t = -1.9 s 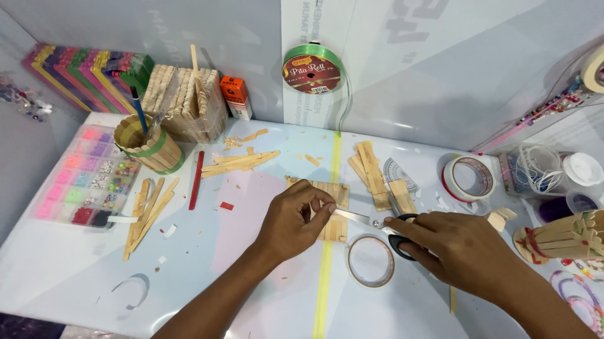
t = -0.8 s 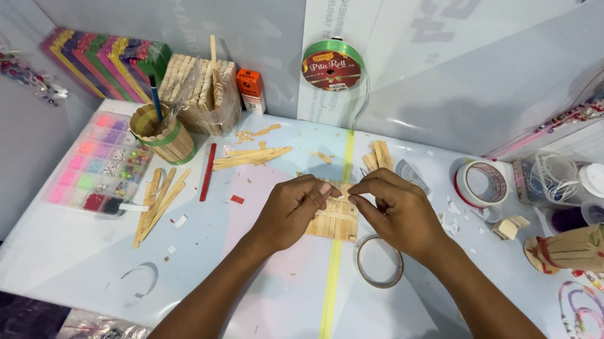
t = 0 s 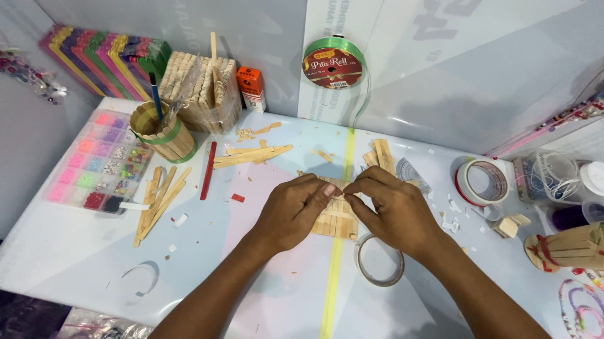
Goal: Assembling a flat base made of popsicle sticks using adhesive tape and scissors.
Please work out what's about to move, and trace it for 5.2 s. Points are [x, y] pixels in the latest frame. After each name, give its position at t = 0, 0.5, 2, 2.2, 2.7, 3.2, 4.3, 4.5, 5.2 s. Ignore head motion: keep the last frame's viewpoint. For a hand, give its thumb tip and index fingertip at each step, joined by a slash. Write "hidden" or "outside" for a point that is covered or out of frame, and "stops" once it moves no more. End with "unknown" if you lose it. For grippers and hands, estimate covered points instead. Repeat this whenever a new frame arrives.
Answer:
square popsicle stick panel: [332, 211] [332, 211] [350, 208] [347, 218] [353, 226] [355, 227] [343, 212] stops
small white tape piece: [342, 194] [340, 191] [345, 184] [347, 177] [340, 204] stops
left hand: [331, 179]/[328, 206] [326, 180]/[324, 210] [324, 185]/[338, 164] [331, 196]/[338, 182] [332, 201]/[334, 198] [333, 203]/[333, 203] stops
right hand: [352, 193]/[347, 193] [349, 193]/[345, 193] [349, 190]/[356, 175] [346, 198]/[352, 180] [347, 208]/[347, 208] [346, 214]/[345, 213] [347, 212]/[343, 209] stops

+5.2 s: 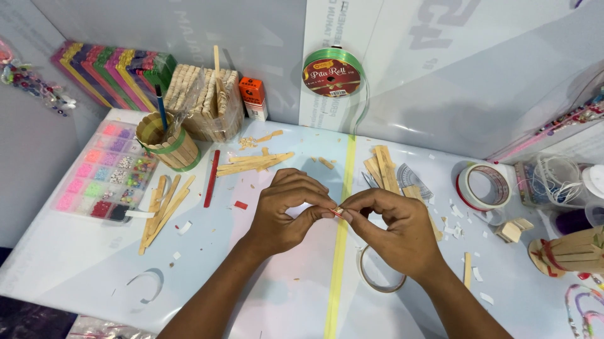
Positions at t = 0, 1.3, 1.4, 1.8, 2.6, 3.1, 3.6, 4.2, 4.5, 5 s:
square popsicle stick panel: [342, 216] [340, 219] [339, 219] [339, 219] [336, 213] [336, 216] [336, 216] [344, 222] [339, 214] [324, 210]
small white tape piece: [339, 212] [339, 215] [339, 215] [337, 216] [333, 210] [330, 209] [329, 207] [327, 205] [317, 201] [284, 201]
left hand: [336, 211]/[335, 208] [337, 214]/[336, 213] [337, 214]/[336, 213] [338, 215]/[337, 214] [333, 209]/[331, 205] [332, 204]/[329, 204] [332, 204]/[328, 203] [326, 203]/[322, 200] [314, 200]/[312, 195] [282, 198]/[288, 197]
right hand: [347, 215]/[345, 214] [347, 218]/[345, 215] [347, 220]/[345, 216] [345, 221]/[344, 215] [339, 213]/[336, 213] [335, 210]/[334, 212] [334, 209]/[332, 211] [342, 198]/[328, 201] [365, 192]/[351, 195] [407, 224]/[399, 215]

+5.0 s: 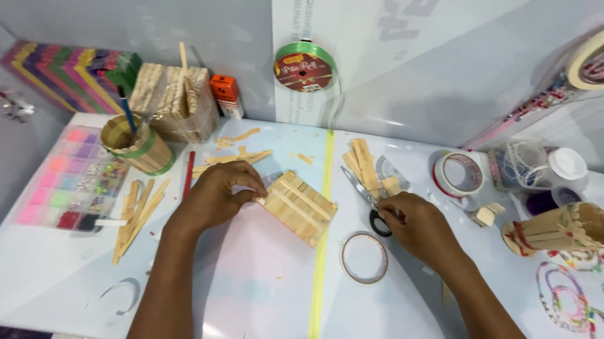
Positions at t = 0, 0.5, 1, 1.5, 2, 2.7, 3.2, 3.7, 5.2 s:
square popsicle stick panel: [298, 207] [309, 211] [289, 194] stops
thin white tape roll: [364, 258] [367, 258] [357, 236] [347, 225] [343, 232] stops
left hand: [258, 197]/[264, 196] [283, 204]/[290, 202] [323, 215]/[329, 209] [329, 216]/[335, 212] [335, 219]/[337, 219] [343, 231]/[335, 213] [343, 233]/[338, 212] [345, 235]/[341, 204] [335, 235]/[341, 205]
right hand: [385, 215]/[377, 207] [377, 226]/[375, 224] [353, 259]/[359, 262] [344, 248]/[348, 250] [345, 247]/[345, 254] [347, 241]/[347, 247] [346, 235]/[348, 243] [348, 239]/[347, 241] [381, 223]/[382, 204]

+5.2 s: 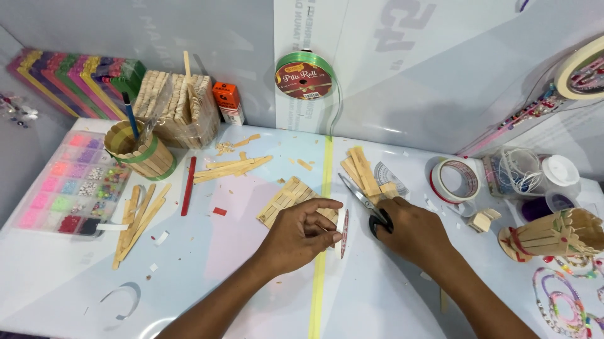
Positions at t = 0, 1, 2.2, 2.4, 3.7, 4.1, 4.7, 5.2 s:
black-handled scissors: [369, 205] [402, 226] [394, 223] [396, 224] [387, 255] [384, 287] stops
thin white tape roll: [343, 232] [342, 234] [342, 236] [342, 236] [352, 235] [353, 236] [365, 221] [365, 221]
small white tape piece: hidden hidden hidden hidden [334, 179] [341, 190] [325, 189] [323, 184]
left hand: [335, 238]/[341, 210] [339, 237]/[342, 211] [342, 242]/[344, 213] [343, 243]/[344, 213] [326, 241]/[332, 180] [330, 246]/[337, 188] [298, 190]/[321, 186] [292, 197]/[321, 184]
right hand: [380, 227]/[380, 209] [433, 246]/[406, 228] [424, 238]/[396, 222] [425, 238]/[397, 221] [399, 268]/[389, 254] [373, 226]/[363, 223] [393, 207]/[392, 193] [331, 191]/[326, 188]

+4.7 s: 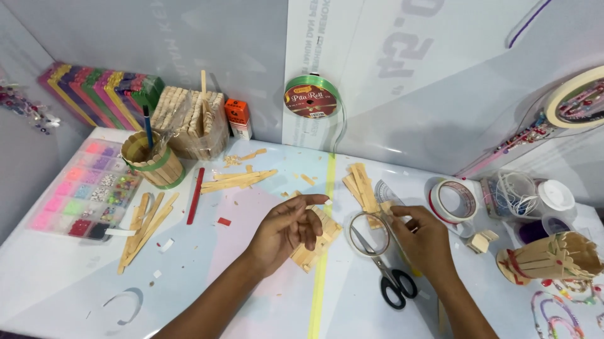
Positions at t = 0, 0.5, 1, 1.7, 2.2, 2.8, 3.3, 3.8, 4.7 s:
square popsicle stick panel: [316, 240] [316, 240] [316, 240] [296, 230] [290, 230] [319, 187] [303, 198] [297, 195] [302, 185]
small white tape piece: hidden hidden hidden hidden hidden [297, 155] [291, 165] [289, 169] hidden
small white tape piece: [328, 202] [327, 197] [323, 192] hidden hidden [355, 195] [333, 205] [331, 214] [326, 234]
left hand: [302, 203]/[324, 200] [297, 208]/[325, 197] [296, 211]/[320, 189] [264, 214]/[268, 192] [256, 232]/[263, 201] [302, 204]/[283, 162] [313, 212]/[319, 190] [311, 215]/[291, 164] [321, 223]/[286, 159]
right hand: [392, 223]/[392, 209] [334, 205]/[329, 202] [327, 197]/[324, 194] [341, 226]/[341, 214] [341, 226]/[340, 209] [354, 211]/[357, 200] [335, 222]/[334, 208] [339, 228]/[338, 231] [331, 238]/[331, 240]

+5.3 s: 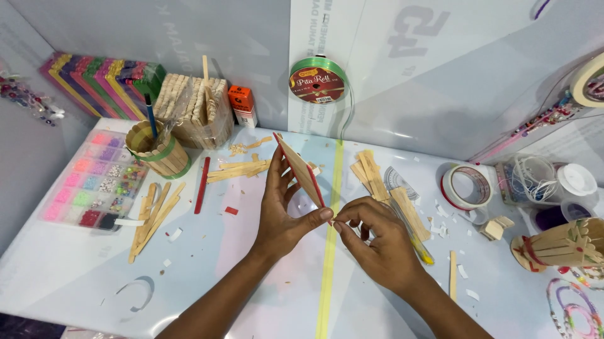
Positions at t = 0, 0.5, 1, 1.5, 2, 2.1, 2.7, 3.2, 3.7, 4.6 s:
left hand: [330, 212]/[283, 144] [331, 212]/[276, 145] [330, 209]/[277, 145] [330, 209]/[277, 146] [329, 210]/[277, 148] [329, 211]/[278, 148] [332, 216]/[283, 148] [332, 219]/[288, 149] [330, 219]/[290, 152] [328, 216]/[296, 157]

